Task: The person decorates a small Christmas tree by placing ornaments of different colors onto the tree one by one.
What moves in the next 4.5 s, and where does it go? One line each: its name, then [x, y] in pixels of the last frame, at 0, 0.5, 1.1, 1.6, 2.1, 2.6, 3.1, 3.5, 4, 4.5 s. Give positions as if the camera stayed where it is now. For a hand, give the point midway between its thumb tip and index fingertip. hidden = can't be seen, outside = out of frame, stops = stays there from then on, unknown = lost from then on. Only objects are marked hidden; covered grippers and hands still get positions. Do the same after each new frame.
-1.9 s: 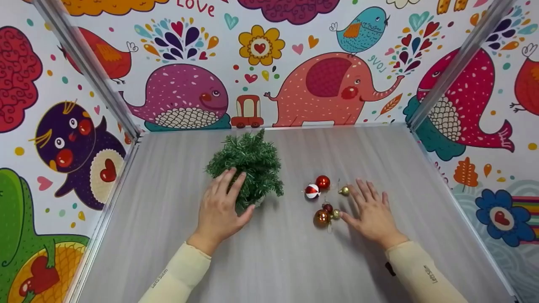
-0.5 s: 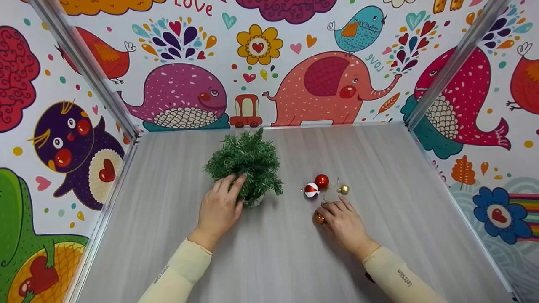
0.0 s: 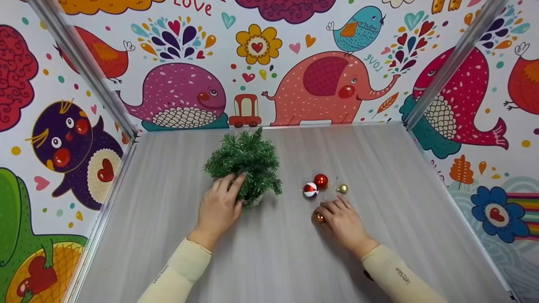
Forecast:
large bronze ball ornament: [318, 217] [318, 217] [312, 211] [299, 203] [285, 200] [280, 197] [276, 197] [277, 199] [268, 209] [267, 203]
left hand: [243, 191] [243, 190] [244, 190] [244, 190] [245, 190] [258, 209] [262, 209] [265, 206] [264, 202] [261, 202]
right hand: [321, 219] [321, 219] [314, 215] [301, 208] [287, 205] [282, 203] [279, 202] [281, 204] [282, 204] [276, 207]

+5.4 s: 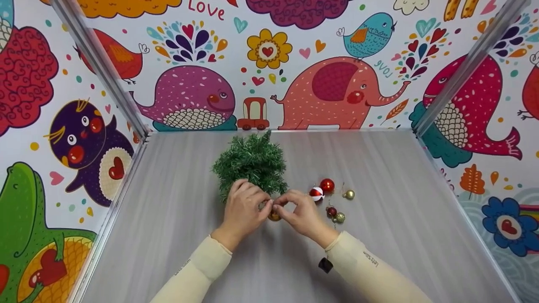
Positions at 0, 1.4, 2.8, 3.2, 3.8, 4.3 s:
large bronze ball ornament: [275, 213] [287, 194] [280, 201] [277, 204] stops
left hand: [270, 204] [272, 192] stops
right hand: [273, 210] [285, 190] [281, 192] [280, 195] [280, 197] [282, 192]

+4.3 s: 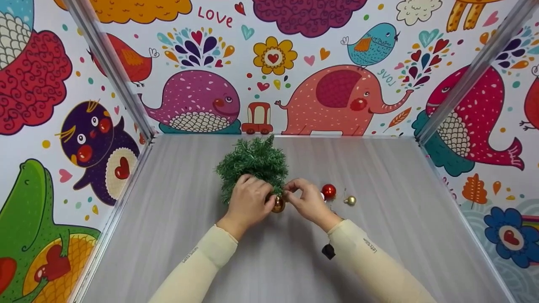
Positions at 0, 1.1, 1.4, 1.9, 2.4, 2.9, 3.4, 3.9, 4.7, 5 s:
large bronze ball ornament: [277, 205] [250, 216] stops
left hand: [272, 197] [254, 192] [254, 191] [254, 191] [252, 192] [251, 192] [245, 192] [242, 190] [236, 189] [235, 189]
right hand: [284, 195] [310, 202] [326, 208] [341, 226] stops

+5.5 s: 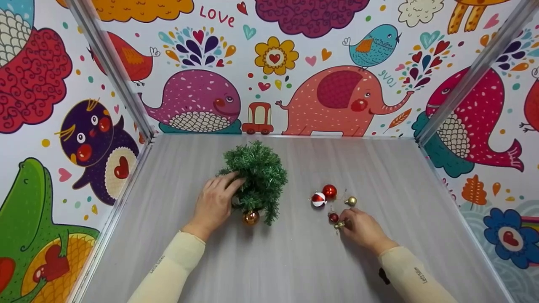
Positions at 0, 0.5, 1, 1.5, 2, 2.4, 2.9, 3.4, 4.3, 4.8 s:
small gold ball ornament: [341, 224] [339, 221] [328, 216] [313, 210] [299, 206] [293, 206] [291, 206] [287, 205] [285, 204] [275, 207]
left hand: [237, 189] [236, 189] [236, 189] [237, 189] [236, 189] [237, 189] [238, 191] [264, 196] [275, 206] [274, 204]
right hand: [341, 229] [340, 226] [328, 221] [313, 216] [299, 211] [295, 213] [292, 211] [289, 211] stops

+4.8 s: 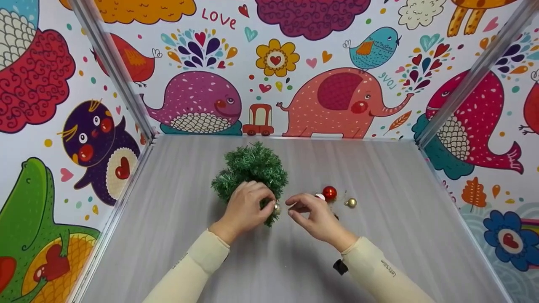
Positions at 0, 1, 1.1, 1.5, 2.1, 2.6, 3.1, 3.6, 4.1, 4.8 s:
small gold ball ornament: [275, 208] hidden hidden hidden hidden hidden [279, 202] [278, 194] [277, 200] [280, 200]
left hand: [274, 205] [278, 205] [278, 205] [275, 206] [278, 205] [279, 205] [274, 195] [272, 186] [270, 191] [272, 192]
right hand: [287, 212] [279, 210] [280, 210] [285, 210] [281, 210] [280, 210] [285, 200] [283, 189] stops

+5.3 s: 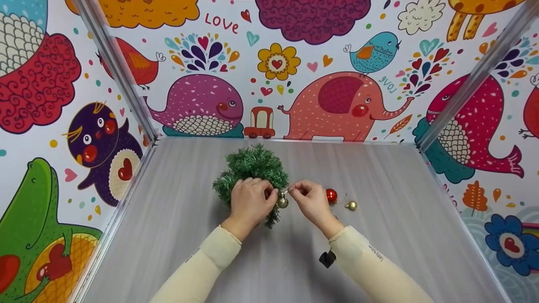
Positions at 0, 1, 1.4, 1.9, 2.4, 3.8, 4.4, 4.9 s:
left hand: [274, 194] [248, 196] [247, 195] [248, 196] [248, 197] [243, 198] [239, 198] [235, 198]
right hand: [290, 194] [318, 210] [333, 218] [333, 224] stops

